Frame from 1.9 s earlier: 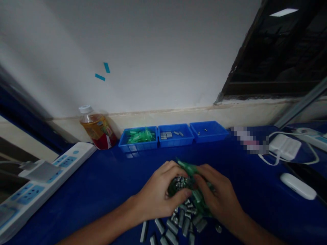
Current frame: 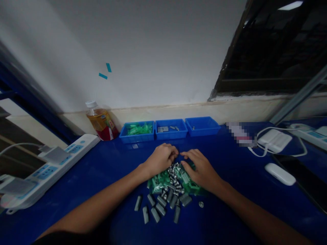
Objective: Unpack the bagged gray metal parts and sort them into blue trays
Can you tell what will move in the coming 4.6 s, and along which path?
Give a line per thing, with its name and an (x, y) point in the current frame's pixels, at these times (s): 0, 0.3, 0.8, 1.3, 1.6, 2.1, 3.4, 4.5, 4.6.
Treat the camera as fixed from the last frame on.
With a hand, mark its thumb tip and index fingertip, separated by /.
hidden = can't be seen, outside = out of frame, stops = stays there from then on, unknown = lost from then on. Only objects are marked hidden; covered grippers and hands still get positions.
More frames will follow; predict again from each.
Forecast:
small silver metal piece: hidden hidden (180, 163) (183, 160) (182, 156) hidden hidden hidden hidden
left hand: (175, 156)/(178, 156) (183, 163)/(181, 151) (178, 167)/(182, 161) (182, 161)/(181, 163) (180, 156)/(180, 163) (170, 163)/(176, 160) (170, 182)/(171, 171) (161, 167)/(167, 165) (161, 168)/(167, 167)
right hand: (184, 162)/(180, 157) (183, 166)/(177, 162) (181, 163)/(182, 167) (184, 164)/(184, 165) (185, 157)/(182, 157) (192, 129)/(194, 129) (174, 175)/(172, 175) (195, 126)/(196, 129) (196, 124)/(199, 128)

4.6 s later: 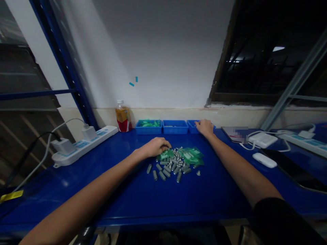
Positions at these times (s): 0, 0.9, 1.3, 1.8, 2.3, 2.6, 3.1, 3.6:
left hand: (167, 148)/(171, 149) (174, 146)/(176, 145) (174, 146)/(175, 140) (172, 143)/(172, 147) (171, 149)/(172, 150) (167, 150)/(171, 150) (171, 150)/(169, 149) (171, 142)/(170, 143)
right hand: (196, 122)/(198, 126) (177, 144)/(173, 143) (178, 142)/(176, 143) (176, 146)/(173, 142) (195, 124)/(196, 125) (200, 124)/(202, 125) (202, 125)/(202, 126) (197, 127)/(197, 128)

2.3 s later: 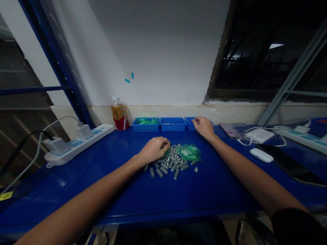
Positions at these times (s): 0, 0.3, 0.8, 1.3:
left hand: (168, 146)/(170, 147) (164, 148)/(168, 148) (168, 147)/(167, 147) (168, 140)/(168, 141)
right hand: (193, 121)/(194, 122) (198, 121)/(200, 123) (200, 122)/(200, 123) (194, 124)/(195, 125)

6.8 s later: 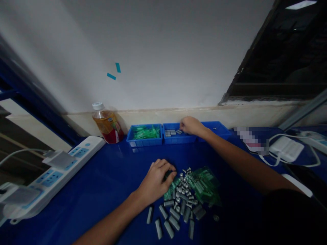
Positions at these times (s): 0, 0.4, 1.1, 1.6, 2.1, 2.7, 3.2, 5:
green plastic bag of parts: (172, 189) (172, 189) (172, 189) (172, 189) (179, 156) (183, 161) (157, 130) hidden
left hand: (175, 172)/(176, 173) (175, 173)/(176, 174) (175, 173)/(176, 175) (173, 171)/(176, 173) (171, 158)/(176, 155) (180, 161)/(177, 166) (155, 128)/(156, 122) unknown
right hand: (181, 130)/(182, 129) (180, 134)/(182, 131) (176, 134)/(178, 131) (176, 132)/(178, 130) (191, 157)/(182, 161) (196, 182)/(185, 172) (194, 180)/(187, 173) unknown

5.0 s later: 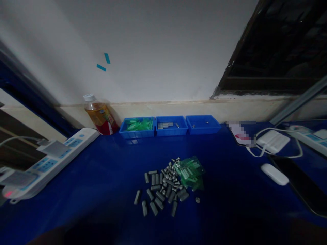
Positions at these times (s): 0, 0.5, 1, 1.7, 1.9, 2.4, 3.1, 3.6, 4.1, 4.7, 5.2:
green plastic bag of parts: (190, 169) (190, 169) (186, 169) (176, 166) (168, 164) (137, 121) (149, 123) hidden hidden hidden hidden
green plastic bag of parts: hidden hidden hidden hidden hidden (195, 167) (191, 164) (194, 153) (181, 155) (175, 156) (144, 119)

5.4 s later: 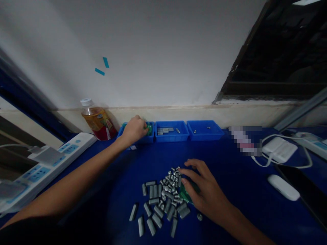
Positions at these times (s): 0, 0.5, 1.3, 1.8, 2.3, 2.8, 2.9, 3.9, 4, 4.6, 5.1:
gray metal bar: hidden hidden hidden (172, 199) (170, 194) (168, 193) (169, 195) (176, 129) (175, 132) hidden hidden
gray metal bar: hidden hidden hidden hidden hidden hidden hidden hidden hidden (140, 172) (158, 173)
left hand: (147, 128)/(145, 128) (156, 148)/(155, 144) (150, 180)/(152, 177) (167, 196)/(165, 195) (168, 202)/(173, 197) (166, 201)/(170, 192) (165, 200)/(171, 195) (147, 185)/(148, 183) (145, 191)/(147, 182) (134, 176)/(144, 168) (153, 175)/(159, 174)
right hand: (186, 180)/(178, 172) (185, 226)/(177, 211) (176, 199)/(175, 196) (177, 197)/(172, 199) (175, 198)/(173, 198) (176, 196)/(171, 195) (175, 197)/(171, 196) (176, 129)/(178, 128) (174, 131)/(176, 130) (173, 132)/(174, 128) (176, 141)/(174, 141)

